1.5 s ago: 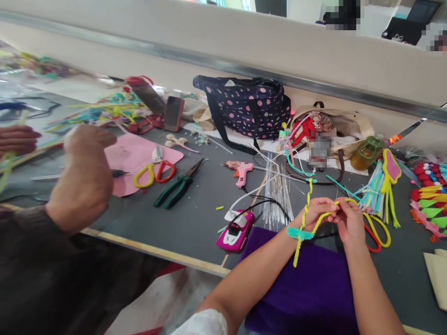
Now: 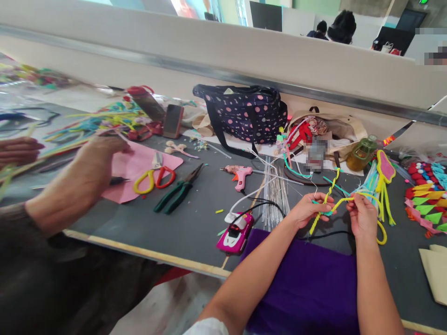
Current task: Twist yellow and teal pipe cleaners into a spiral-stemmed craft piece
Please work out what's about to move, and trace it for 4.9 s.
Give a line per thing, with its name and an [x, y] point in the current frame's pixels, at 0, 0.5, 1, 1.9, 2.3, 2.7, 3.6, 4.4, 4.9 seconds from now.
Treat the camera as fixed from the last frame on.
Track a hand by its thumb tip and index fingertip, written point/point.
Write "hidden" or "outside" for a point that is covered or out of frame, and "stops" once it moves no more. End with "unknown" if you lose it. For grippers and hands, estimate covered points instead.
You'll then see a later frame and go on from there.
left hand: [333, 210]/[332, 202] [334, 211]/[331, 202] [335, 212]/[331, 205] [333, 208]/[330, 201] [333, 208]/[330, 200] [329, 206]/[330, 199] [337, 207]/[328, 203] [332, 201]/[330, 199] [333, 208]/[326, 202]
right hand: [354, 194]/[353, 196] [343, 196]/[343, 201] [337, 198]/[337, 202] [336, 199]/[336, 202] [353, 198]/[351, 195] [349, 202]/[344, 192] [349, 202]/[349, 194] [339, 198]/[338, 203] [339, 198]/[338, 202]

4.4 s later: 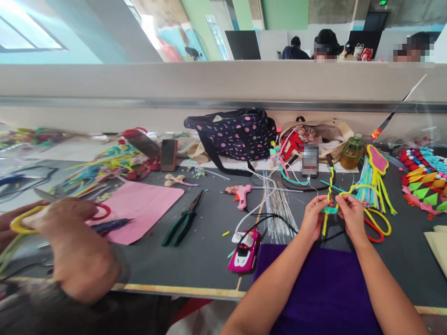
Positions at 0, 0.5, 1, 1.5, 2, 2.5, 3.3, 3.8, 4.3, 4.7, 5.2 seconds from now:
yellow and teal pipe cleaner craft piece: [331, 201] [330, 200] [329, 197] [330, 196] [331, 196] [304, 223] [313, 227] stops
left hand: [330, 201]/[330, 200] [333, 207]/[327, 203] [323, 197]/[324, 199] [321, 196]/[322, 198] [311, 191]/[319, 196] [314, 193]/[317, 196] [329, 206]/[328, 207] stops
right hand: [337, 197]/[337, 202] [337, 197]/[338, 201] [333, 199]/[334, 203] [334, 199]/[335, 202] [335, 199]/[336, 202] [310, 225]/[314, 230] [336, 199]/[337, 201] [336, 197]/[336, 198] [334, 197]/[334, 203] [333, 203]/[334, 202] [332, 204]/[331, 204]

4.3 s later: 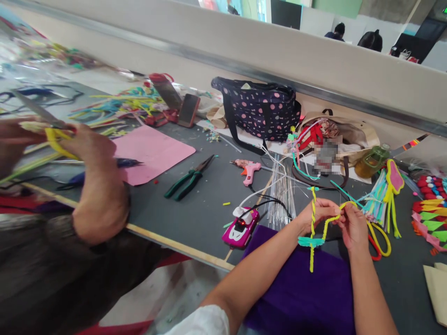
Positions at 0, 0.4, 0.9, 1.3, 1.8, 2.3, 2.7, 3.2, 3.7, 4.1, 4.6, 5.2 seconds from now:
yellow and teal pipe cleaner craft piece: [317, 227] [317, 224] [317, 224] [316, 225] [319, 226] [339, 236] [358, 301] [314, 261] [306, 262] [327, 321] outside outside
left hand: [341, 211]/[340, 213] [341, 209]/[340, 211] [340, 210]/[338, 212] [340, 212]/[338, 214] [341, 212]/[341, 214] [341, 215]/[348, 228] outside/[343, 296] [307, 289]/[306, 266] [301, 287]/[301, 269] outside/[316, 312] outside outside
right hand: [345, 203]/[342, 208] [342, 209]/[342, 208] [341, 210]/[339, 209] [341, 209]/[339, 208] [341, 209]/[340, 206] [366, 222]/[365, 223] [438, 316]/[425, 299] [304, 310]/[306, 299] [328, 310]/[323, 293] outside/[364, 325] outside outside

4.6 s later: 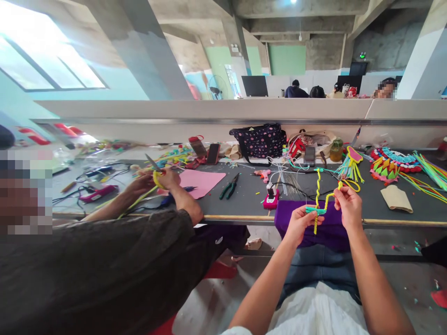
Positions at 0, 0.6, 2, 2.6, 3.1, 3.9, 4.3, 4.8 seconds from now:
yellow and teal pipe cleaner craft piece: [321, 201] [317, 201] [312, 197] [316, 207] [315, 211] [315, 225] stops
left hand: [317, 212]/[317, 209] [315, 211]/[315, 209] [321, 195]/[322, 199] [322, 201]/[323, 207] [315, 200]/[319, 206] [315, 206]/[314, 212] stops
right hand: [336, 190]/[338, 192] [325, 194]/[324, 196] [323, 199]/[321, 198] [340, 186]/[341, 190] [346, 186]/[348, 180] [319, 211]/[320, 212] [318, 217]/[323, 218] [318, 213]/[321, 212]

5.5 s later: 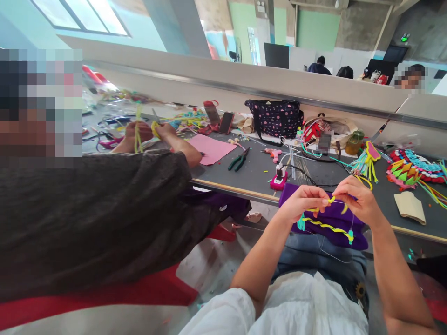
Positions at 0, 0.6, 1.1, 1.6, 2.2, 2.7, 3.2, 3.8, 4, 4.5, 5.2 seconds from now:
yellow and teal pipe cleaner craft piece: [326, 221] [328, 218] [331, 206] [328, 207] [326, 217] [327, 217] [326, 216] [327, 174] [329, 160] [325, 155] [326, 161]
left hand: [330, 203]/[328, 205] [333, 201]/[333, 205] [338, 208]/[335, 211] [333, 200]/[331, 205] [332, 199]/[330, 201] [331, 195]/[330, 196] [329, 194]/[327, 196] [332, 161]/[329, 164] [334, 148]/[332, 151] [327, 146]/[326, 152] [327, 148]/[325, 152]
right hand: [337, 195]/[333, 198] [338, 191]/[334, 191] [338, 187]/[335, 193] [332, 190]/[332, 194] [340, 192]/[340, 196] [340, 197]/[340, 199] [344, 194]/[342, 196] [342, 160]/[340, 163] [342, 147]/[342, 151] [337, 151]/[338, 154] [338, 152]/[337, 153]

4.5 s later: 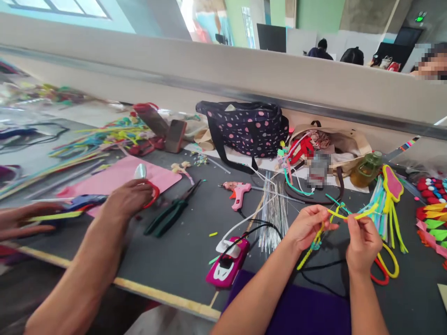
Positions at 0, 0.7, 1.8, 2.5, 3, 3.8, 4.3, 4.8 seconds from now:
yellow and teal pipe cleaner craft piece: [325, 225] [326, 238] [332, 214] [322, 213] [320, 215] [315, 217] [306, 213] [307, 212]
left hand: [329, 213]/[327, 217] [329, 214]/[325, 219] [342, 222]/[339, 225] [346, 231]/[346, 235] [348, 232]/[348, 233] [341, 227]/[341, 236] [331, 219]/[332, 232] [330, 216]/[328, 225]
right hand: [349, 219]/[350, 222] [350, 215]/[348, 212] [345, 217]/[346, 233] [356, 219]/[357, 202] [359, 216]/[360, 210] [352, 223]/[352, 218] [327, 242]/[324, 238] [355, 231]/[355, 231]

